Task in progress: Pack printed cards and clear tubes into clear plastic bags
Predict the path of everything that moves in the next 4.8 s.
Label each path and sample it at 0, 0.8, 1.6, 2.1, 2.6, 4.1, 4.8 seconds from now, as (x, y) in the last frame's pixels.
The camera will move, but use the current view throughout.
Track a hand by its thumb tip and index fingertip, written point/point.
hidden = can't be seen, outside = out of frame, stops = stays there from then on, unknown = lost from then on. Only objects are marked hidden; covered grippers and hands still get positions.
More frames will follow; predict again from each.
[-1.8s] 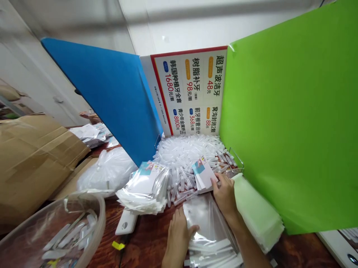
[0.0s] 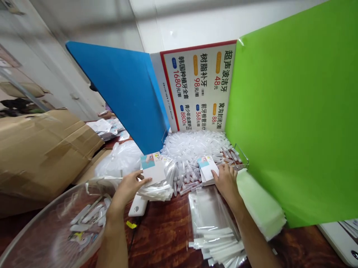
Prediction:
printed card: (208, 168) (217, 176) (214, 196) (169, 172) (154, 167) stops
clear plastic bag: (205, 211) (201, 211) (201, 195) (172, 176) (154, 169) stops
printed card: hidden hidden (210, 167) (210, 167) (208, 168) (200, 196) (210, 206)
clear plastic bag: hidden hidden hidden (205, 212) (205, 212) (197, 203) (187, 201)
left hand: (152, 177)/(146, 177) (193, 204)/(193, 200) (193, 193)/(193, 191) (176, 182)/(171, 179) (165, 177)/(164, 177) (188, 199)/(184, 197) (180, 196)/(175, 195)
right hand: (214, 170)/(216, 169) (230, 174)/(228, 170) (227, 189)/(223, 186) (211, 181)/(208, 173) (216, 175)/(219, 172) (215, 187)/(212, 184) (218, 190)/(214, 189)

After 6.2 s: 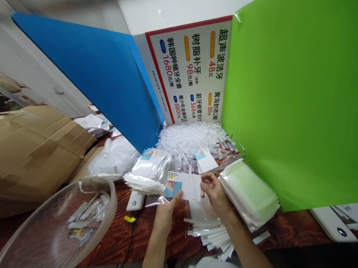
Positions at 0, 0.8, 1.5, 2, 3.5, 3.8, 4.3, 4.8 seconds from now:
printed card: (183, 185) (154, 159) (148, 161) (148, 161) hidden hidden hidden hidden
clear plastic bag: (178, 188) (156, 164) (148, 164) (148, 164) hidden hidden hidden hidden
printed card: (205, 159) (205, 159) (203, 158) (216, 170) (150, 162) stops
clear plastic bag: hidden (202, 202) (198, 202) (182, 193) (150, 166) stops
printed card: hidden hidden hidden hidden (204, 160) (203, 158) (210, 170) (203, 192)
clear plastic bag: hidden hidden hidden hidden (198, 204) (198, 204) (186, 200) (186, 192)
left hand: (181, 190)/(175, 180) (151, 169)/(146, 164) (192, 201)/(187, 190) (183, 196)/(177, 190) (145, 163)/(142, 163) (178, 181)/(175, 178) (184, 195)/(178, 196) (179, 185)/(174, 185)
right hand: (200, 182)/(203, 179) (204, 172)/(202, 173) (209, 161)/(211, 157) (225, 173)/(224, 166) (210, 164)/(210, 162) (210, 164)/(214, 163) (220, 169)/(220, 164) (212, 183)/(210, 180)

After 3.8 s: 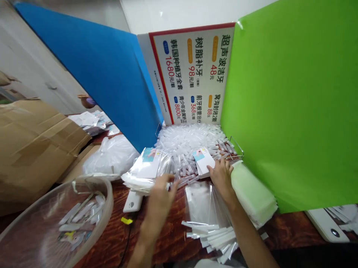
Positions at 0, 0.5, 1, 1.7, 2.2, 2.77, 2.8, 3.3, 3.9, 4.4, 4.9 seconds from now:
printed card: (204, 160) (212, 172) (204, 194) (181, 182) (152, 159) (148, 163) (148, 163) (148, 163) (148, 163) hidden hidden
clear plastic bag: (199, 205) (187, 202) (188, 193) (183, 183) (153, 163) (148, 166) (148, 166) (148, 166) (148, 166) hidden hidden
printed card: hidden hidden (206, 161) (206, 161) (206, 161) (207, 160) (209, 162) (218, 196) (199, 189) (155, 169) (150, 160)
clear plastic bag: hidden hidden hidden hidden (202, 208) (201, 206) (200, 206) (189, 200) (190, 190) (160, 175) (150, 163)
left hand: (179, 183)/(176, 179) (185, 196)/(179, 198) (181, 186)/(175, 187) (188, 187)/(185, 181) (148, 161)/(142, 157) (197, 206)/(190, 188) (195, 205)/(189, 188) (183, 195)/(182, 193) (189, 189)/(187, 187) (159, 174)/(150, 167) (159, 166)/(158, 166)
right hand: (211, 166)/(215, 165) (221, 171)/(221, 166) (214, 185)/(211, 182) (200, 178)/(200, 174) (210, 163)/(211, 161) (216, 164)/(215, 162) (217, 165)/(217, 163) (225, 187)/(221, 185) (216, 185)/(211, 178) (207, 176)/(207, 171) (209, 165)/(215, 164)

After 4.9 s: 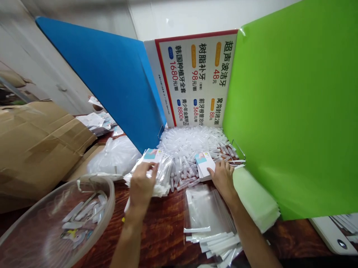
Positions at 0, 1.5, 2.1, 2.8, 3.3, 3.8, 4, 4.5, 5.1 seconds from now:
printed card: (205, 164) (184, 188) (177, 178) (151, 160) (151, 160) (151, 160) (151, 160) (151, 160) hidden
clear plastic bag: (199, 209) (185, 189) (179, 181) (150, 163) (150, 163) (150, 163) (150, 163) (150, 163) hidden
printed card: hidden (208, 163) (208, 163) (205, 163) (209, 166) (207, 212) (203, 199) (175, 181) (150, 163)
clear plastic bag: hidden hidden hidden (200, 211) (189, 209) (186, 194) (187, 196) (179, 184) (150, 165)
left hand: (160, 167)/(159, 167) (191, 187)/(187, 183) (185, 184)/(183, 181) (163, 173)/(161, 177) (184, 201)/(182, 204) (177, 187)/(170, 185) (178, 189)/(173, 188) (178, 186)/(174, 181) (177, 180)/(176, 178)
right hand: (210, 168)/(216, 166) (201, 187)/(199, 175) (193, 189)/(192, 196) (209, 168)/(214, 167) (219, 170)/(216, 167) (214, 197)/(208, 197) (214, 190)/(209, 189) (206, 181)/(204, 175) (211, 166)/(214, 164)

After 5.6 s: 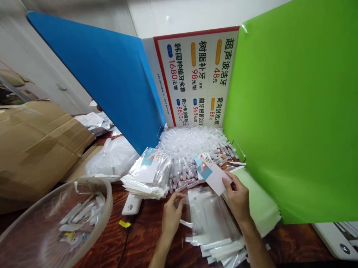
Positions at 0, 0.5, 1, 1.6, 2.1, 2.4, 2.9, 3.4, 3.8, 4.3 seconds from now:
printed card: (214, 175) (206, 216) (196, 194) (157, 168) (147, 162) stops
clear plastic bag: (189, 207) (183, 201) (184, 193) (158, 174) (146, 165) stops
printed card: hidden (205, 165) (205, 165) (205, 165) (204, 164) (204, 166) (206, 191) (204, 210) (199, 205) (200, 211)
clear plastic bag: hidden hidden hidden (202, 216) (202, 216) (206, 220) (183, 209) (178, 206) (168, 202) (168, 206)
left hand: (187, 198)/(185, 198) (177, 188)/(171, 185) (175, 190)/(171, 188) (153, 172)/(149, 170) (169, 177)/(169, 178) (199, 209)/(194, 194) (171, 195)/(171, 194) (174, 189)/(172, 189) (164, 188)/(161, 188) (162, 186)/(158, 188)
right hand: (224, 179)/(222, 172) (215, 204)/(209, 201) (210, 189)/(205, 184) (209, 174)/(206, 171) (208, 169)/(213, 163) (211, 166)/(212, 164) (214, 184)/(211, 185) (209, 196)/(205, 195) (205, 194)/(201, 193) (204, 198)/(200, 197)

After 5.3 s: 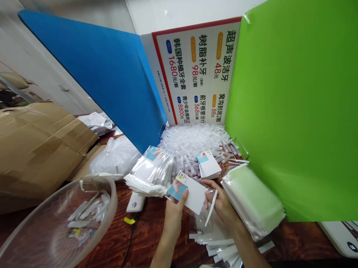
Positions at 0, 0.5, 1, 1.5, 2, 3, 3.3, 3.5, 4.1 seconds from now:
printed card: (187, 193) (149, 164) (153, 161) stops
clear plastic bag: (191, 197) (150, 168) (152, 164) stops
printed card: (208, 162) (208, 162) (205, 163) (228, 191) (226, 204) (212, 204) (206, 196) (202, 193) (189, 184)
clear plastic bag: hidden (205, 214) (205, 214) (204, 214) (192, 211) (192, 200) (191, 188) (191, 185) (194, 188)
left hand: (187, 189)/(182, 183) (151, 161)/(144, 160) (185, 184)/(183, 185) (194, 203)/(193, 207) (184, 203)/(174, 201) (183, 189)/(179, 187) (189, 189)/(186, 188) (185, 186)/(184, 186) (195, 192)/(192, 187)
right hand: (205, 192)/(200, 183) (209, 169)/(208, 165) (210, 167)/(214, 163) (235, 196)/(237, 192) (232, 196)/(228, 193) (222, 191)/(219, 190) (219, 186)/(215, 184) (216, 185)/(213, 184) (205, 191)/(202, 183)

